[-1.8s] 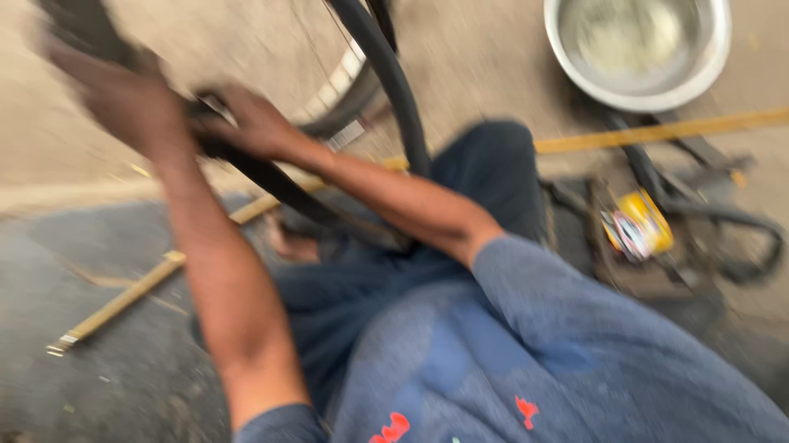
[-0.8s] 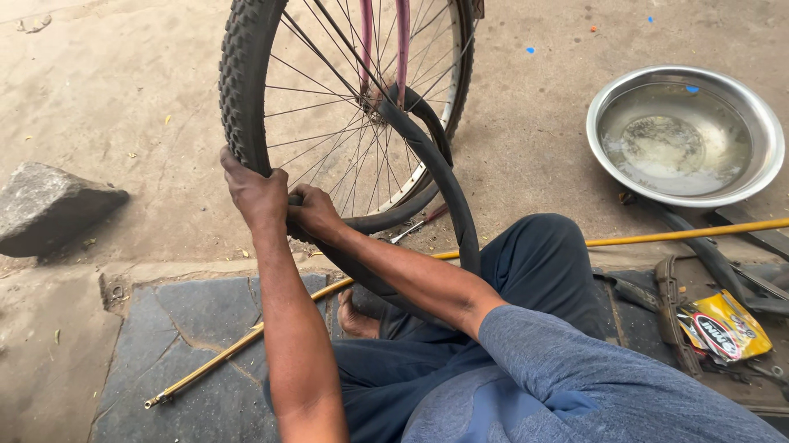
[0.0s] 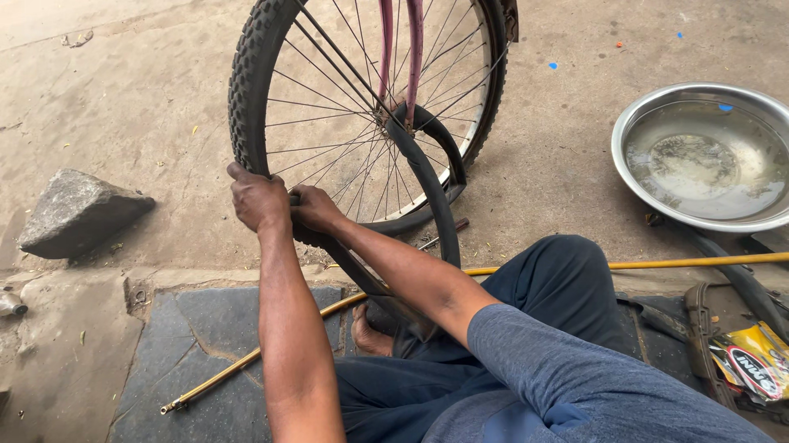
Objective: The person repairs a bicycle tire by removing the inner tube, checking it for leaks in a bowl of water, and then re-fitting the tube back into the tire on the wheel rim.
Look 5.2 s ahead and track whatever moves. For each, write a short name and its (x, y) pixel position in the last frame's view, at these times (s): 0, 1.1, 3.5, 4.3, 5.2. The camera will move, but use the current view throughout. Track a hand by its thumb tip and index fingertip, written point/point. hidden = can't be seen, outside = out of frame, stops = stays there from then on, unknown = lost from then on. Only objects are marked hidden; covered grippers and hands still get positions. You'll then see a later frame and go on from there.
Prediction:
bicycle wheel with knobby tire: (370, 108) (391, 104) hidden (360, 109) (356, 111)
red-handled screwdriver: (441, 237) (441, 237) (441, 237) (434, 232) (460, 208)
right hand: (282, 211)/(290, 202) (309, 223)/(296, 217) (453, 208)/(452, 204) (444, 232)/(445, 232) (461, 212)/(471, 209)

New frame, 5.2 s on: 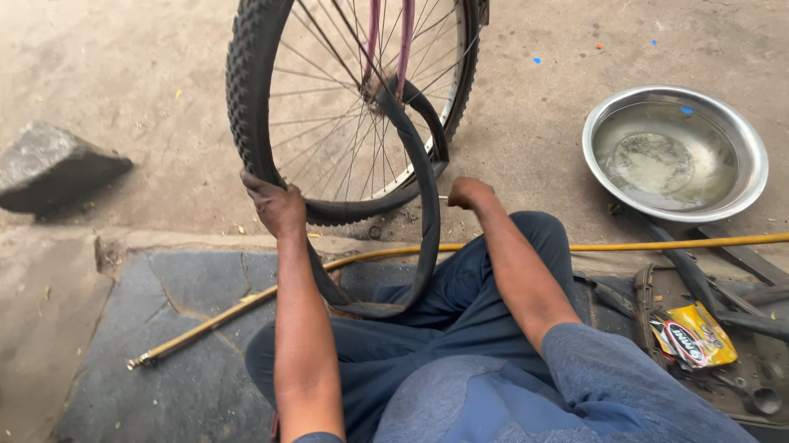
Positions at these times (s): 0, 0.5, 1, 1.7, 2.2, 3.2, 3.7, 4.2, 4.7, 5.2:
bicycle wheel with knobby tire: (355, 92) (366, 153) (372, 159) (360, 164) (364, 165) (362, 165) (357, 162) (361, 95) (371, 94) (372, 103)
black rubber inner tube: (428, 203) (434, 197) (443, 190) (440, 204) (433, 196) stops
red-handled screwdriver: (449, 198) (444, 172) (334, 204) (303, 214) (320, 186) (315, 191) (311, 187) (329, 212) (427, 211) (383, 212)
left hand: (290, 187)/(242, 171) (274, 172)/(253, 161) (281, 171)/(270, 166) (282, 172)/(259, 155) (281, 178)/(245, 156) (235, 150)/(277, 151) (238, 151)/(285, 155) (260, 172)/(283, 168) (282, 183)/(321, 180) (283, 187)/(323, 177)
right hand: (451, 201)/(460, 199) (457, 195)/(458, 190) (344, 216)/(348, 208) (306, 233)/(310, 225) (334, 201)/(328, 189) (327, 202)/(323, 198) (327, 201)/(321, 196) (343, 222)/(338, 216) (438, 219)/(437, 214) (366, 219)/(376, 202)

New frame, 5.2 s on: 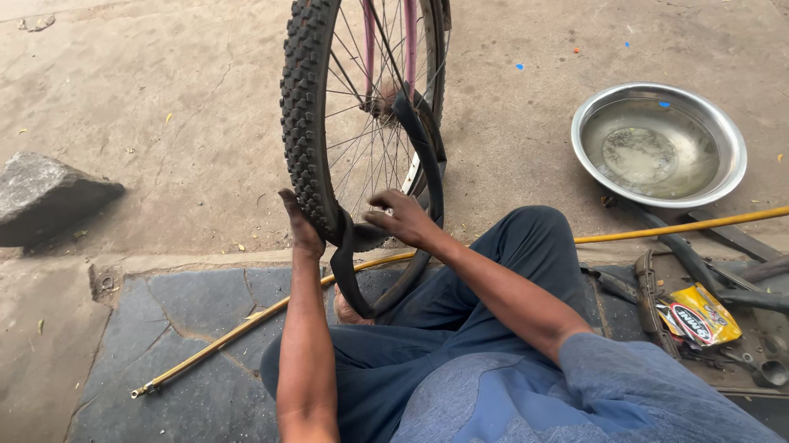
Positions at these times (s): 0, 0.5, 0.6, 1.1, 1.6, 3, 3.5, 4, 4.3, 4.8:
bicycle wheel with knobby tire: (364, 108) (389, 116) (405, 116) (367, 117) (367, 118) (365, 118) (371, 151) (360, 160) (369, 162) (380, 155)
black rubber inner tube: (432, 191) (442, 190) (458, 191) (438, 170) (435, 163) (443, 170) (450, 164) (438, 156) (440, 161) (441, 164)
red-handled screwdriver: (382, 210) (410, 203) (416, 201) (443, 194) stops
left hand: (281, 194)/(319, 183) (316, 201)/(332, 186) (321, 197)/(345, 185) (297, 203)/(313, 189) (307, 202)/(335, 188) (312, 205)/(330, 201) (348, 202)/(344, 187) (300, 141)/(326, 127) (302, 141)/(334, 132) (328, 143)/(346, 135)
right hand: (365, 220)/(373, 205) (378, 224)/(368, 214) (385, 218)/(374, 212) (370, 218)/(366, 213) (382, 233)/(363, 215) (364, 226)/(353, 209) (394, 207)/(383, 197) (382, 229)/(379, 207) (343, 233)/(356, 199) (360, 229)/(368, 209)

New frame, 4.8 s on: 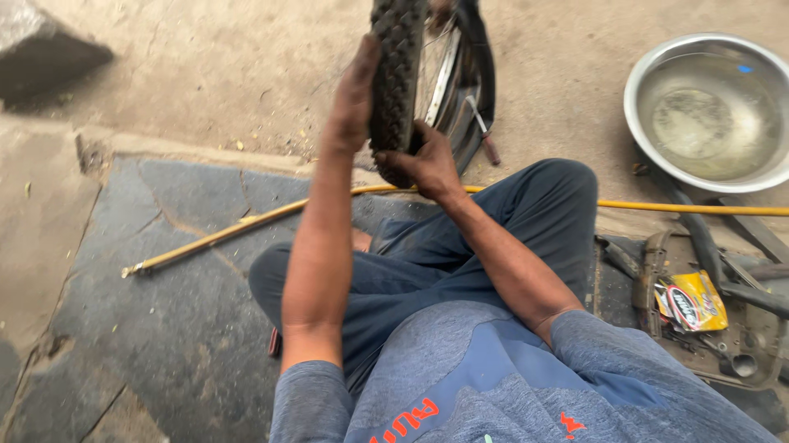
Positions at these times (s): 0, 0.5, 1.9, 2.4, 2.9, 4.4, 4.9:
bicycle wheel with knobby tire: (419, 74) (413, 32) hidden (384, 133) (399, 89) (380, 122) hidden
black rubber inner tube: (481, 98) (481, 101) (396, 118) (469, 143) (479, 112) (513, 118) (495, 137)
left hand: (363, 47)/(383, 41) (348, 33)/(385, 47) unknown
right hand: (381, 157)/(392, 136) (378, 166)/(378, 144) (391, 113)/(394, 112) (345, 152)/(340, 113) (336, 146)/(327, 126) (582, 75)/(572, 72) unknown

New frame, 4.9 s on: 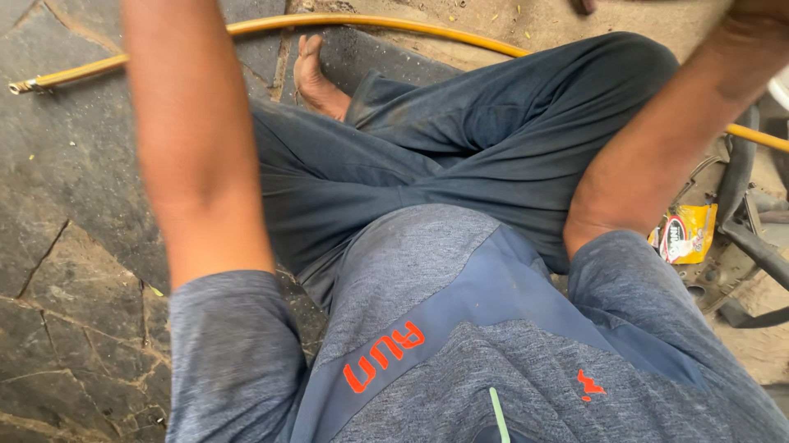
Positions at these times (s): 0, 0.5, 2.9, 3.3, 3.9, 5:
black rubber inner tube: (538, 9) (508, 48) outside outside (299, 15) outside
red-handled screwdriver: (587, 5) (587, 5) (587, 5) (587, 5) outside (497, 30)

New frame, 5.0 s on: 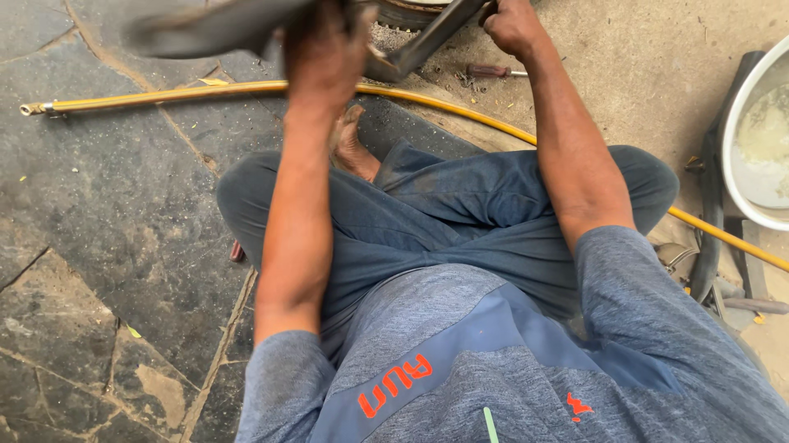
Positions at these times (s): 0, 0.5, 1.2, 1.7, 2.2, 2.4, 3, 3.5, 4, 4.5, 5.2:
black rubber inner tube: (401, 59) outside outside outside outside outside outside outside (411, 146) (412, 138) (397, 5)
right hand: (491, 21)/(484, 19) (500, 53)/(493, 39) (437, 59)/(438, 58) (432, 80)/(433, 79) (440, 78)/(441, 74) (439, 78)/(444, 78) (495, 85)/(489, 69) (420, 139)/(416, 131) (448, 113)/(447, 110) (446, 109)/(446, 107) (406, 151)/(412, 145)

